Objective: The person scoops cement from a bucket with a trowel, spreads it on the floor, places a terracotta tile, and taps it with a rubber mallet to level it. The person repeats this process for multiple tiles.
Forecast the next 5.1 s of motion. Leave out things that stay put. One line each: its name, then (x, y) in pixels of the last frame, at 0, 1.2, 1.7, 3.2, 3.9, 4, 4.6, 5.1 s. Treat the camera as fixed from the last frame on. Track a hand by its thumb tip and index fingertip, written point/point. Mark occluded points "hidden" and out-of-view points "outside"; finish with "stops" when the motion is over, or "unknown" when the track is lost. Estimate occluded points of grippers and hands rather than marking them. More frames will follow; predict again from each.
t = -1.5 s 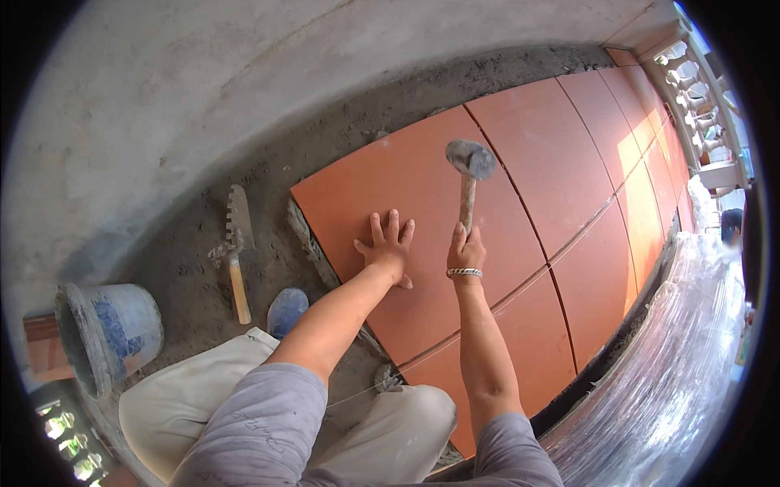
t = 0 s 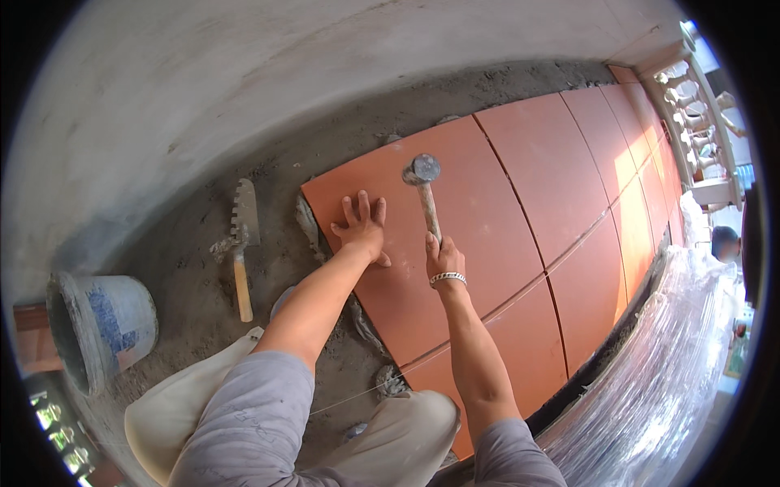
rubber mallet with wooden handle: (425, 189) (472, 311) (432, 332) (462, 274) (397, 213) (398, 210) (422, 199) (480, 252)
left hand: (384, 265)/(380, 200) (383, 335)/(395, 278) (381, 335)/(395, 278) (391, 321)/(395, 270) (378, 291)/(362, 250) (378, 292)/(362, 251) (346, 275)/(335, 241) outside/(155, 479)
right hand: (427, 239)/(437, 252) (458, 351)/(461, 355) (435, 367)/(444, 372) (458, 318)/(463, 326) (406, 246)/(418, 256) (407, 244)/(420, 256) (430, 246)/(440, 249) (482, 295)/(481, 273)

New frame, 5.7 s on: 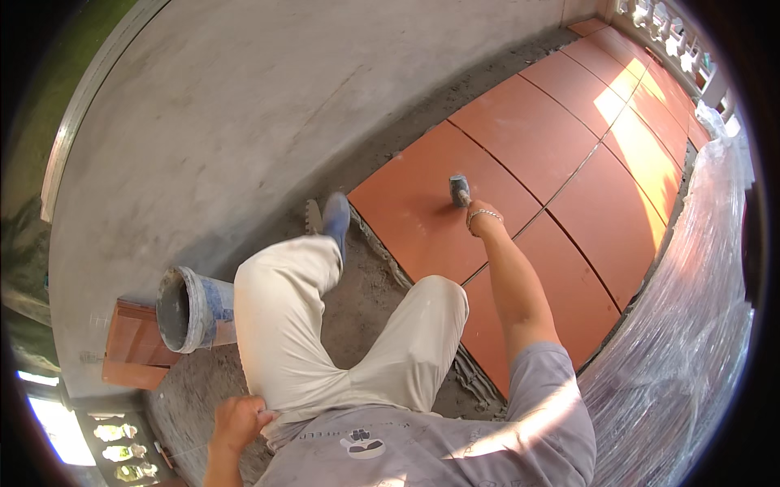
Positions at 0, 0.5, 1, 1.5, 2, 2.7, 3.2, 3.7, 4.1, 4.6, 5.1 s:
rubber mallet with wooden handle: (463, 197) (464, 196) (471, 208) (524, 71) (510, 101) (521, 96) (512, 101) (513, 108) (501, 124) (499, 141) (522, 114)
left hand: (276, 417)/(258, 416) (271, 324)/(268, 323) (433, 128)/(447, 109) (456, 143)/(479, 121) (456, 143)/(477, 126) (456, 146)/(476, 129) (455, 146)/(476, 129) (454, 145)/(476, 128) (454, 139)/(476, 124) (459, 131)/(478, 124) (471, 124)/(495, 106)
right hand: (474, 219)/(474, 217) (473, 227)/(472, 219) (481, 240)/(489, 246) (499, 92)/(503, 99) (496, 115)/(498, 127) (504, 110)/(503, 123) (503, 112)/(505, 125) (499, 115)/(500, 129) (488, 134)/(490, 148) (484, 151)/(486, 166) (501, 127)/(499, 139)

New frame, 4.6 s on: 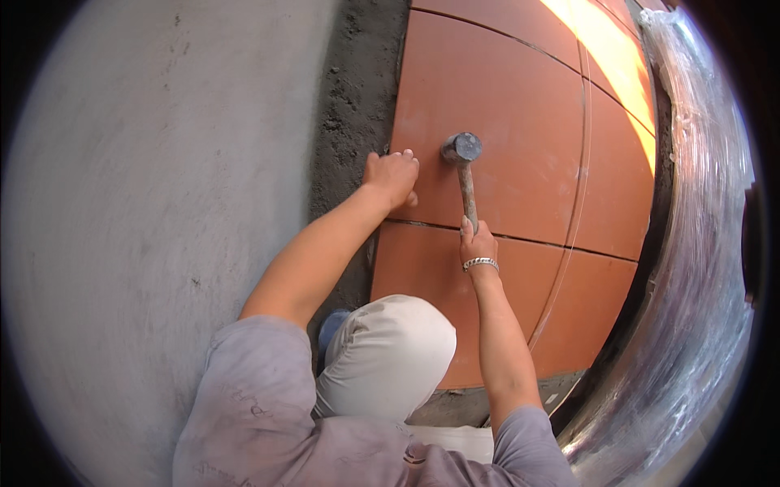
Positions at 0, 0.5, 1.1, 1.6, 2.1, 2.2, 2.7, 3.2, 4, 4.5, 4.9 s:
rubber mallet with wooden handle: (464, 169) (490, 114) (524, 104) (537, 137) (576, 110) (580, 132) (566, 117) (569, 126) (566, 157) (542, 167) (538, 175)
left hand: (404, 207)/(411, 156) (401, 162)/(414, 97) (394, 161)/(407, 95) (437, 144)/(446, 85) (477, 153)/(501, 102) unknown
right hand: (463, 218)/(470, 228) (479, 175)/(476, 185) (510, 152)/(509, 164) (523, 169)/(520, 185) (554, 164)/(541, 173) (553, 166)/(543, 175) (549, 154)/(542, 163) (549, 160)/(541, 175) (541, 190)/(532, 203) (531, 205)/(524, 216) (521, 225)/(513, 235)

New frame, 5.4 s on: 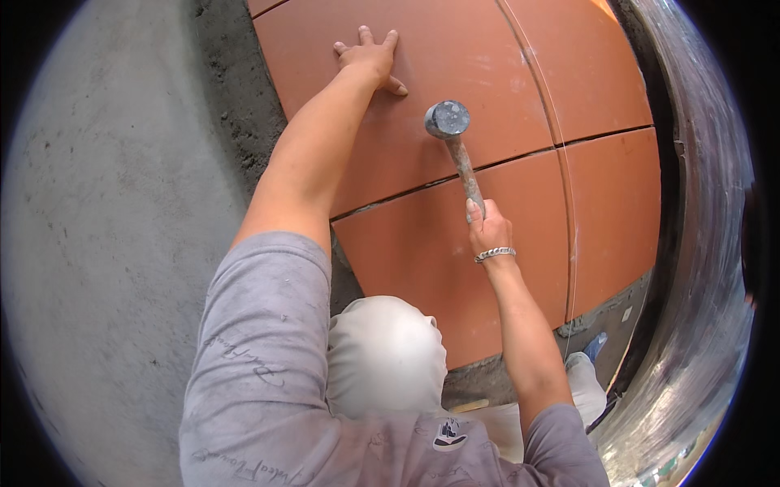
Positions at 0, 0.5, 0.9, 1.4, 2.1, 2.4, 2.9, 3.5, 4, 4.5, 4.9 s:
rubber mallet with wooden handle: (456, 146) (463, 242) (477, 236) (462, 234) (496, 257) (496, 270) (516, 278) (543, 254) (534, 218) (533, 230) (538, 236)
left hand: (401, 92)/(390, 33) (410, 190)/(390, 147) (398, 259)/(363, 204) (395, 258)/(361, 200) (447, 307)/(414, 259) unknown
right hand: (469, 202)/(475, 212) (471, 285)/(479, 285) (474, 285)/(481, 279) (478, 280)/(488, 277) (509, 296)/(517, 293) (510, 309)/(517, 305) (530, 318)/(535, 312) (544, 278)/(548, 275) (546, 266)/(549, 266) (545, 273)/(551, 274) (549, 277)/(552, 275)

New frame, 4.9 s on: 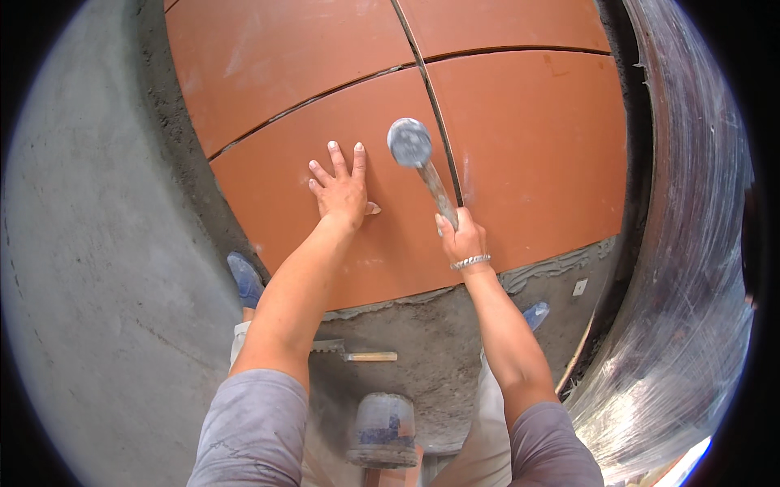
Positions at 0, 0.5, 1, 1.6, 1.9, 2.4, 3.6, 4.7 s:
rubber mallet with wooden handle: (425, 169) (420, 183) (428, 193) (426, 229) (453, 264) (576, 253) (429, 277) (433, 237)
left hand: (373, 211)/(357, 147) (373, 211)/(357, 147) (372, 209)/(356, 146) (368, 207)/(355, 143) (374, 220)/(360, 165) (362, 254)/(367, 212) (363, 254)/(320, 222) (363, 257)/(320, 225)
right hand: (436, 218)/(450, 217) (437, 233)/(454, 233) (443, 240)/(457, 241) (448, 270)/(463, 267) (472, 304)/(484, 302) (568, 301)/(569, 300) (486, 287)/(457, 272) (467, 272)/(460, 244)

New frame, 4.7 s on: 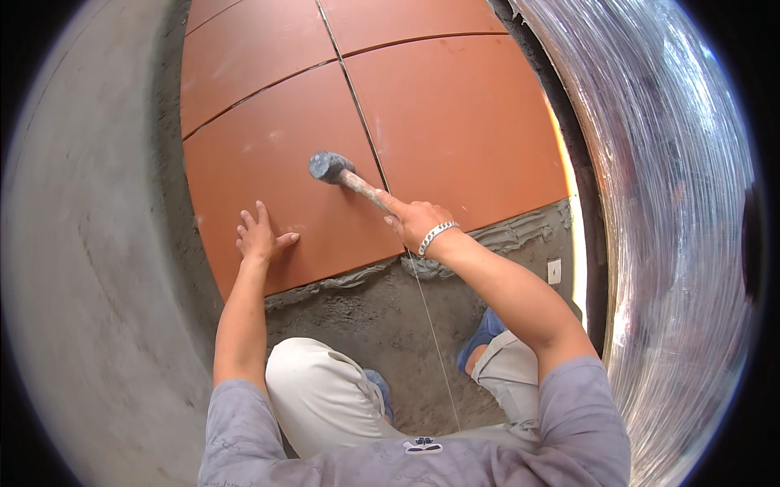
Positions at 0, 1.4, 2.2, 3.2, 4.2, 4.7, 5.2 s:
rubber mallet with wooden handle: (346, 178) (282, 72) (296, 31) (300, 21) (304, 32) outside (296, 85)
right hand: (390, 220)/(378, 190) (314, 99)/(294, 72) (313, 50)/(304, 27) (312, 40)/(306, 19) (307, 49)/(320, 56) (353, 35)/(362, 34) (355, 119)/(340, 89)

